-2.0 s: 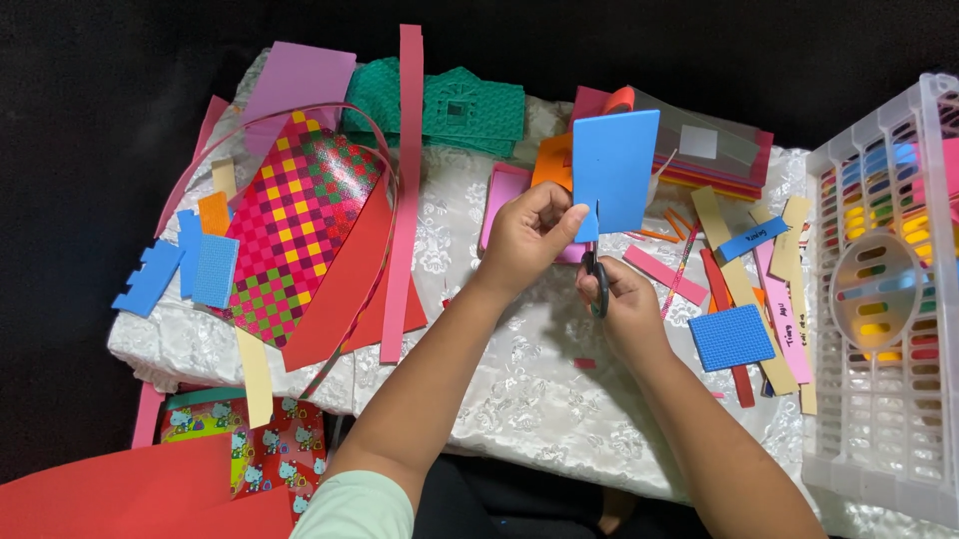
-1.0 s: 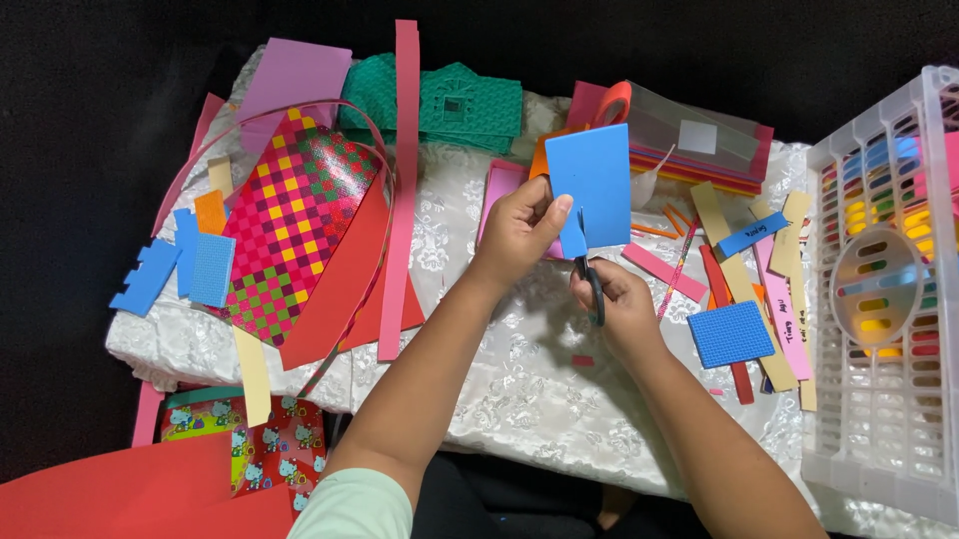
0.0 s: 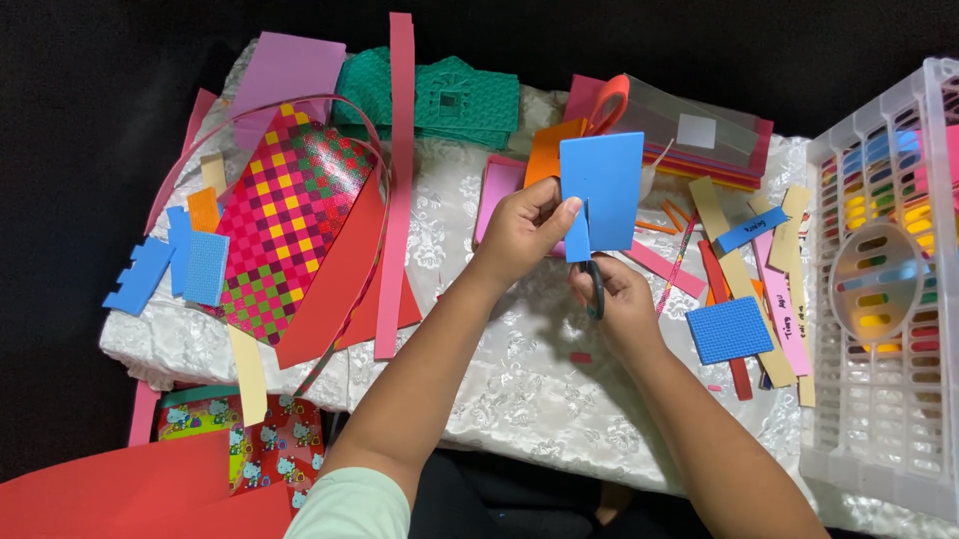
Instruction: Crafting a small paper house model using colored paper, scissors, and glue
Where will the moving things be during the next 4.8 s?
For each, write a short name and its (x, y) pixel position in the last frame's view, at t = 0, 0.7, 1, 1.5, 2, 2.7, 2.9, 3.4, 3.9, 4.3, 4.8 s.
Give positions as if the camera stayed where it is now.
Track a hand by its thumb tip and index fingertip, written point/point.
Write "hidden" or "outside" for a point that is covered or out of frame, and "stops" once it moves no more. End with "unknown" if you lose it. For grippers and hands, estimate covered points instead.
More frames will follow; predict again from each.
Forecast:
blue foam sheet: (602, 192) (614, 205) (618, 209) (599, 212) (596, 211) (592, 207) (592, 211) (605, 221) (600, 214) (616, 231) (615, 230)
left hand: (577, 203)/(560, 232) (591, 210)/(570, 240) (594, 217)/(573, 246) (580, 195)/(572, 228) (575, 195)/(564, 230) (564, 185)/(559, 211) (567, 184)/(559, 219) (577, 203)/(571, 229) (574, 200)/(574, 222) (585, 214)/(579, 237) (586, 213)/(577, 239)
right hand: (572, 269)/(578, 294) (584, 270)/(588, 295) (586, 268)/(593, 292) (566, 276)/(582, 304) (567, 277)/(579, 302) (564, 277)/(580, 299) (561, 276)/(575, 290) (573, 276)/(585, 272) (576, 276)/(590, 290) (573, 270)/(590, 252) (588, 281)/(598, 261)

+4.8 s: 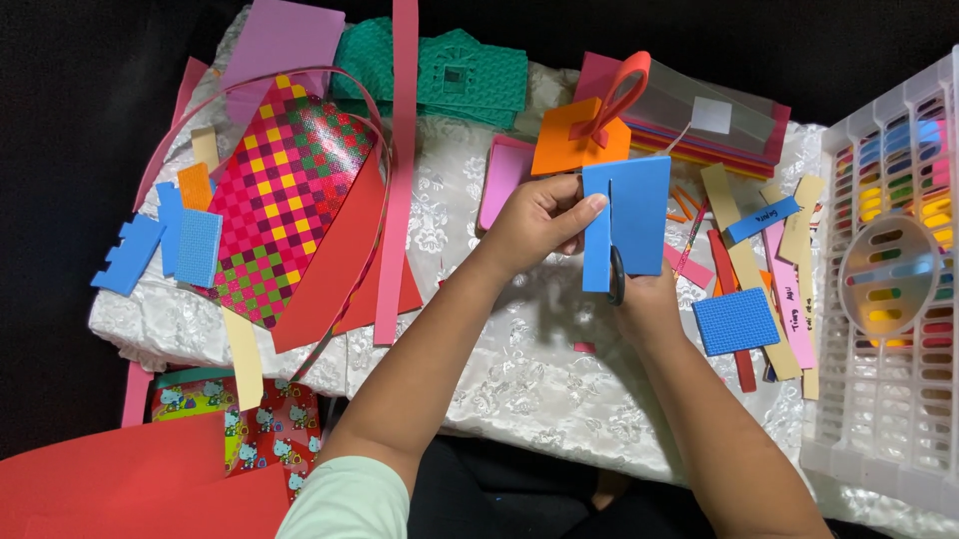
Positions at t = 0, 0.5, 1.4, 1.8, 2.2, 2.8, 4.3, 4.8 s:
black-handled scissors: (614, 259) (615, 258) (618, 254) (612, 247) (593, 261) (638, 260) (622, 262) (620, 263)
blue foam sheet: (631, 216) (622, 213) (623, 220) (614, 211) (571, 169) (630, 206) (628, 189) (633, 204)
left hand: (600, 197)/(590, 225) (582, 178)/(587, 192) (586, 184)/(584, 199) (576, 171)/(579, 185) (537, 155)/(537, 148) (594, 193)/(599, 210) (601, 195)/(601, 216) (602, 202)/(600, 224)
right hand: (596, 268)/(606, 248) (591, 261)/(593, 254) (582, 258)/(595, 262) (605, 272)/(599, 265) (583, 285)/(558, 269) (598, 263)/(583, 249) (568, 273)/(590, 275) (572, 260)/(594, 272)

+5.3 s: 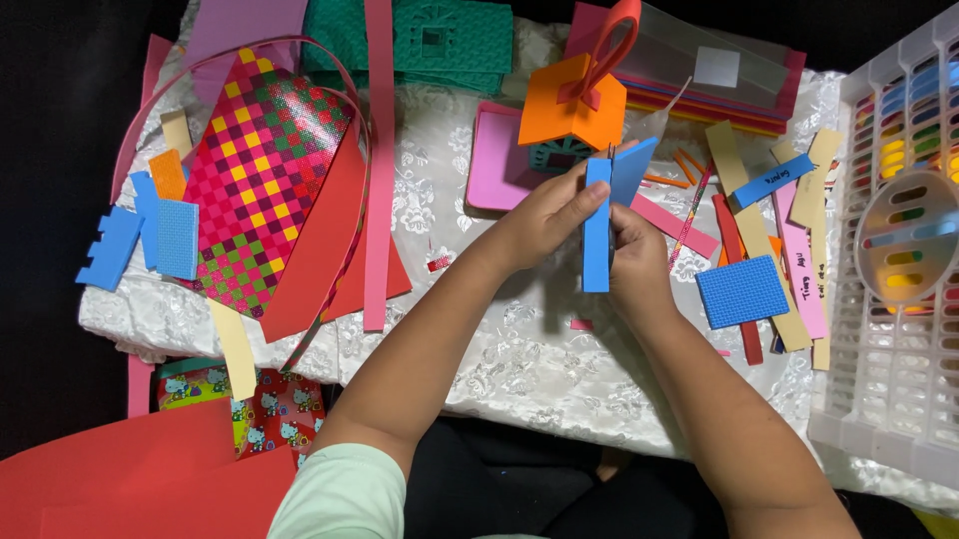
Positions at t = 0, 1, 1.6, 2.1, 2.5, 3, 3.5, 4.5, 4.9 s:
black-handled scissors: (611, 232) (681, 189) (696, 158) stops
blue foam sheet: (631, 169) (670, 210) stops
narrow blue foam strip: (596, 225) (589, 218) (551, 153) (622, 192) (639, 219) (625, 195) (630, 210) (630, 239) (629, 242)
white glue bottle: (649, 127) (649, 127) (649, 127) (649, 127) (649, 127) (649, 127) (694, 153) (770, 157) (782, 156)
left hand: (605, 184)/(633, 155) (603, 187)/(638, 147) (542, 145)/(563, 130) (588, 203)/(646, 161) (646, 220)/(646, 194) (621, 202)/(610, 203) (615, 190)/(618, 216) (622, 215)/(642, 237) (626, 220)/(648, 235)
right hand: (573, 237)/(587, 237) (646, 187)/(691, 176) (744, 181)/(742, 180) (633, 182)/(635, 174) (638, 175)/(639, 169) (674, 151)/(662, 132) (695, 149)/(716, 141) (785, 156)/(738, 154) (791, 161)/(754, 155)

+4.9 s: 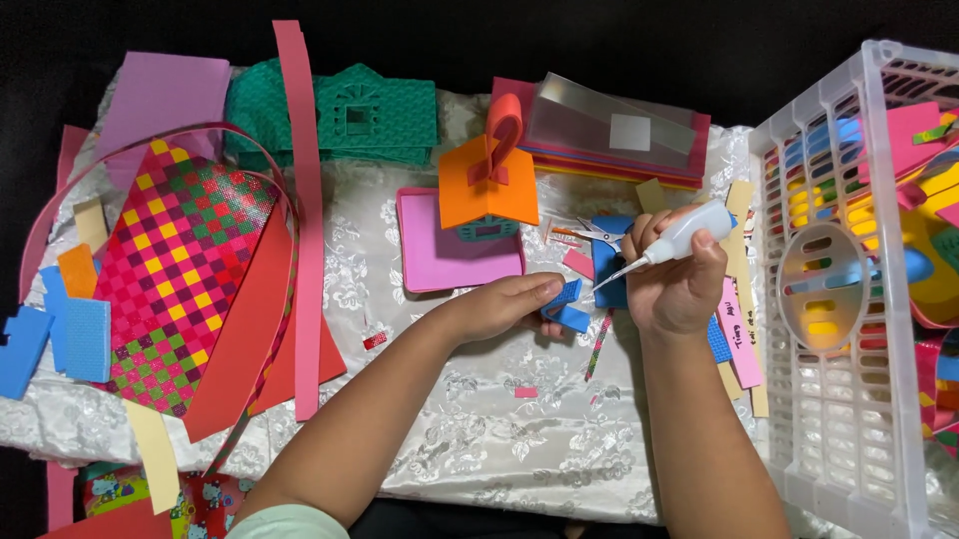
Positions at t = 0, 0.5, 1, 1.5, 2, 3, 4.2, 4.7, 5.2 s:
narrow blue foam strip: (566, 307) (565, 309) (565, 310) (565, 310) (565, 309) (553, 284) (546, 270) (546, 270) (545, 278)
white glue bottle: (688, 234) (686, 235) (688, 235) (688, 235) (688, 235) (704, 226) (689, 228) (684, 230) (693, 213)
left hand: (560, 287)/(584, 298) (555, 286)/(582, 296) (554, 286)/(582, 296) (555, 285)/(582, 300) (555, 285)/(582, 300) (531, 259)/(559, 279) (515, 246)/(525, 277) stops
right hand: (699, 234)/(667, 227) (694, 233)/(661, 229) (698, 231)/(663, 228) (696, 233)/(663, 228) (697, 234)/(665, 228) (717, 223)/(685, 220) (697, 222)/(666, 220) (690, 227)/(661, 227) (699, 214)/(698, 206)

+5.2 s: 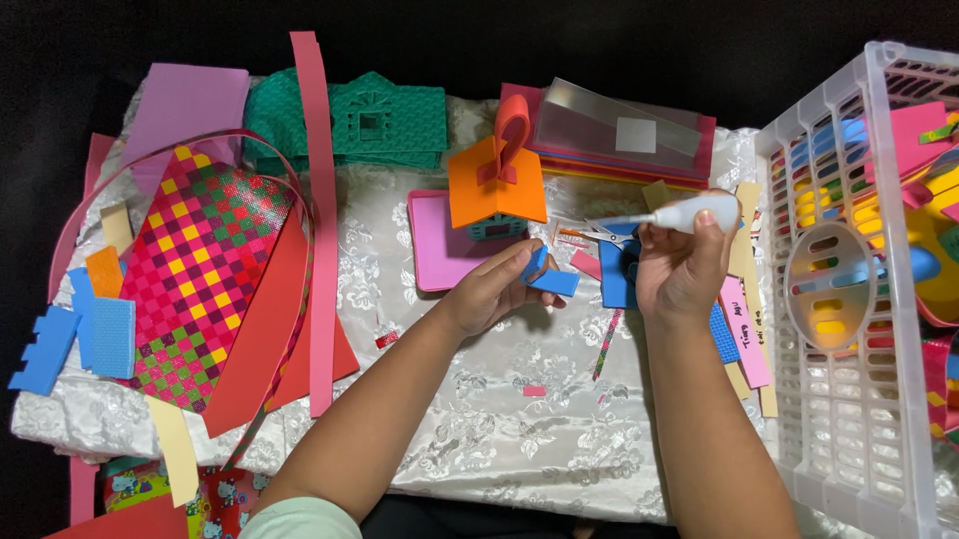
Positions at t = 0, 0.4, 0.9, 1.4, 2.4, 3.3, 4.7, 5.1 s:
narrow blue foam strip: (550, 277) (557, 293) (559, 297) (564, 332) (529, 277) (487, 269) stops
white glue bottle: (695, 213) (607, 199) (591, 201) stops
left hand: (523, 246)/(531, 277) (543, 272)/(551, 267) (548, 281)/(558, 241) (558, 320)/(577, 253) (445, 289)/(413, 252) (460, 308)/(421, 246) (458, 293)/(470, 266) (463, 292)/(471, 273)
right hand: (702, 214)/(701, 206) (613, 210)/(636, 209) (606, 222)/(623, 218) (558, 310)/(534, 305) (553, 277)/(546, 266) (493, 278)/(485, 281) stops

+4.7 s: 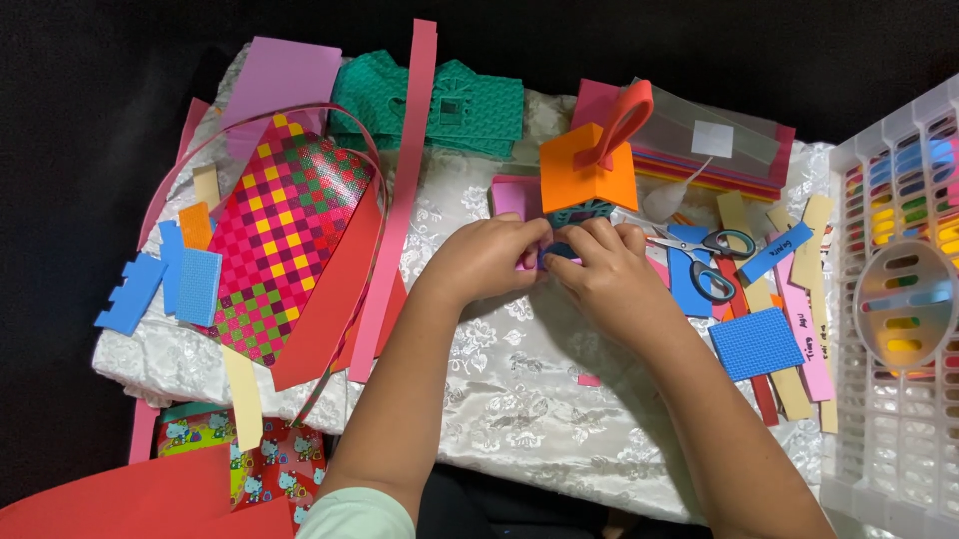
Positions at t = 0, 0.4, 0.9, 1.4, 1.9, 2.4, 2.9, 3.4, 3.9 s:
left hand: (528, 276)/(541, 251) (532, 276)/(541, 258) (537, 274)/(546, 257) (538, 276)/(546, 257) (537, 277)/(542, 257) (537, 277)/(544, 257) (537, 276)/(540, 256) (536, 278)/(540, 256) (544, 263)/(544, 239)
right hand: (558, 265)/(552, 265) (564, 265)/(558, 263) (588, 265)/(582, 246) (581, 265)/(574, 241) (580, 271)/(572, 242) (581, 272)/(575, 243) (581, 273)/(574, 247) (580, 273)/(573, 249) (579, 257)/(577, 220)

